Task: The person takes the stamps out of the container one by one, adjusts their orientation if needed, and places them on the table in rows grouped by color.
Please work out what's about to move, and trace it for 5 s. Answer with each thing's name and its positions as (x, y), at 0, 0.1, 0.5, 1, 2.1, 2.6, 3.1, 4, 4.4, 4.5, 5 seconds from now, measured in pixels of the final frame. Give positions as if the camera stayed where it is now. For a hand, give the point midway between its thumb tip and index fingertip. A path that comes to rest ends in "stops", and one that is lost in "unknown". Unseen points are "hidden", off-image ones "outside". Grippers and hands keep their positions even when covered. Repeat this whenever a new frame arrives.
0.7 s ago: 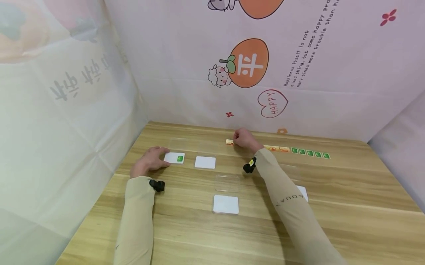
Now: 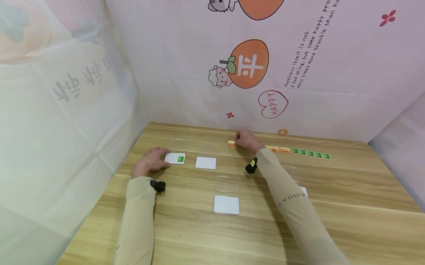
right hand: (241, 142) (241, 142) (241, 142) (242, 141) (235, 142) (229, 143) (224, 144) (210, 145) (204, 147) (203, 147) (196, 149)

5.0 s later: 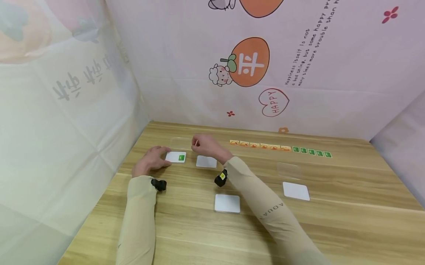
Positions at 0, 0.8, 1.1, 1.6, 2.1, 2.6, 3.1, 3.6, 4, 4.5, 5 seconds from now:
right hand: (197, 148) (189, 153) (187, 154) (186, 157) (186, 157) (186, 157) (186, 158) (186, 157) (186, 155) (188, 156) (193, 157)

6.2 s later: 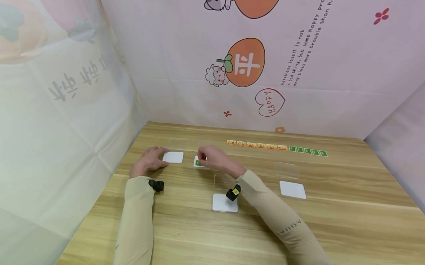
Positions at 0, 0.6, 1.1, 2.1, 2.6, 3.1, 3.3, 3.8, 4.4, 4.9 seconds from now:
green stamp: (199, 163) (209, 159) (217, 159) (234, 155) (238, 155) (242, 153) (244, 152) (250, 148) (256, 146) (260, 144)
right hand: (204, 162) (215, 158) (223, 158) (240, 154) (244, 154) (248, 152) (250, 150) (257, 147) (262, 144) (267, 142)

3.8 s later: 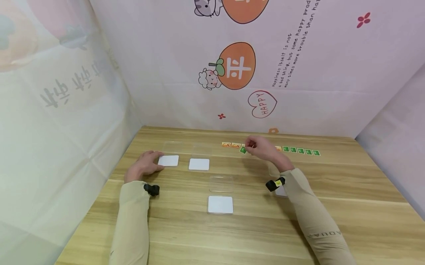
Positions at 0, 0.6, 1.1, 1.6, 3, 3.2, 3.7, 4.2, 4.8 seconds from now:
green stamp: (244, 149) (249, 147) (254, 145) (258, 143) (274, 138) (276, 138) (281, 138) (286, 139) (295, 142)
right hand: (250, 148) (255, 145) (260, 143) (265, 142) (281, 136) (284, 136) (289, 135) (292, 136) (300, 139)

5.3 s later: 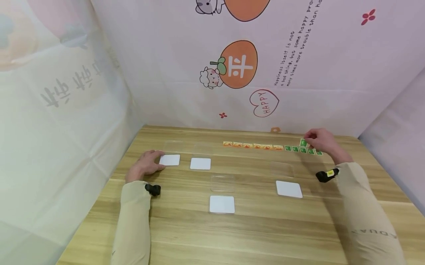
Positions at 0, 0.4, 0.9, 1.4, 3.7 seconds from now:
green stamp: (303, 143) (309, 143) (314, 143) (319, 144) hidden
right hand: (308, 140) (314, 140) (319, 139) (325, 140) (332, 151)

